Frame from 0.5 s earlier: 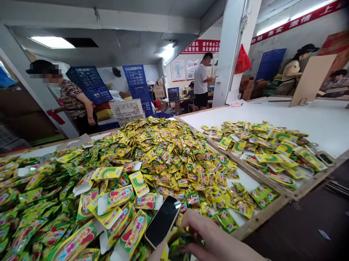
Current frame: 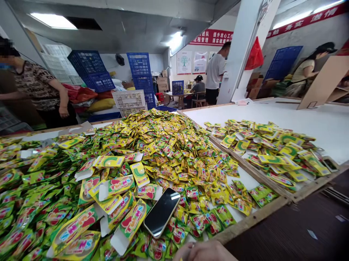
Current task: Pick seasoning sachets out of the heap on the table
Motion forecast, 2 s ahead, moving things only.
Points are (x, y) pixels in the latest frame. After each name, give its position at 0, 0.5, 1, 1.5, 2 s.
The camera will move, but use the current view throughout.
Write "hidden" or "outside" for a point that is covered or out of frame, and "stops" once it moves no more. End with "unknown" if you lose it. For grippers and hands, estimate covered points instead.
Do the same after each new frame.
bunch of yellow-green seasoning sachets: (192, 238) (205, 240) hidden hidden hidden
green seasoning sachet: hidden hidden hidden (187, 194) (195, 194)

